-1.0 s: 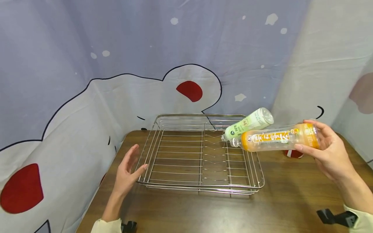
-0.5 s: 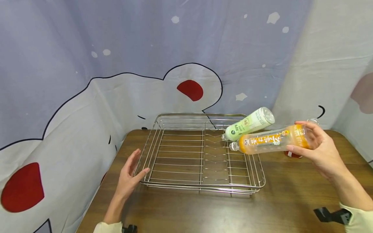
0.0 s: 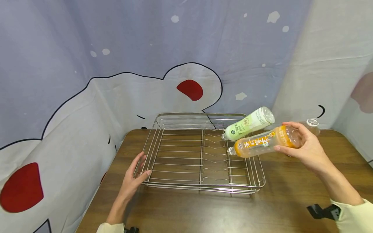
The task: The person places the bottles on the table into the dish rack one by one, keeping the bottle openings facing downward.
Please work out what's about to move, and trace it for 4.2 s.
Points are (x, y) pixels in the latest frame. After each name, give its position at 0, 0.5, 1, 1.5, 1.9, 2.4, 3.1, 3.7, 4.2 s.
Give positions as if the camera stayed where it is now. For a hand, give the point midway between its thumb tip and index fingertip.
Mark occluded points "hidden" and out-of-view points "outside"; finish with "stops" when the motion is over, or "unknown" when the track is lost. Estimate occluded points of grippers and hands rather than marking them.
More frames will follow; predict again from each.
clear bottle with orange label: (266, 142) (257, 144) (254, 144) stops
bottle with red and yellow label: (308, 131) (308, 131) (308, 131) (308, 131) (308, 131) (308, 131) (308, 131) (308, 131) (300, 136)
right hand: (275, 136) (264, 136) (260, 136) (260, 136) (261, 138) (276, 138) (321, 123) (306, 137) (301, 137)

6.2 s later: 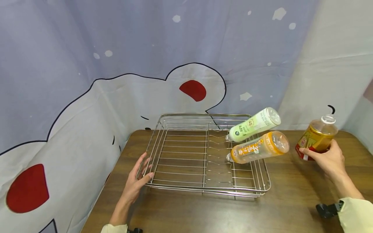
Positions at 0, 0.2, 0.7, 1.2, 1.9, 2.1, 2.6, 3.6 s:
bottle with red and yellow label: (316, 138) (321, 137) (328, 129) (329, 123) (316, 121) (311, 121) (292, 124) (266, 131)
left hand: (148, 162) (148, 162) (148, 162) (148, 162) (148, 161) (148, 161) (147, 158) (160, 150)
right hand: (307, 143) (312, 142) (317, 136) (317, 133) (308, 129) (306, 128) (292, 128) (276, 129)

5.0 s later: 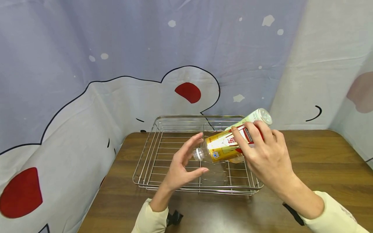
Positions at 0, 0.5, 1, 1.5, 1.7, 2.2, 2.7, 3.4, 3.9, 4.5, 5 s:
bottle with red and yellow label: hidden (226, 148) (226, 148) (225, 149) (225, 150) (226, 151) (234, 158) (236, 157) (253, 153) (274, 152) (276, 156)

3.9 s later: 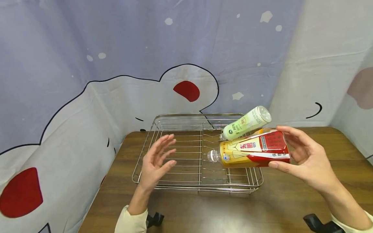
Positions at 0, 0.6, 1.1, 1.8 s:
bottle with red and yellow label: (252, 151) (273, 150) (275, 154) (263, 164)
left hand: (170, 148) (129, 155) (136, 159) (144, 162)
right hand: (271, 147) (293, 147) (294, 150) (276, 157)

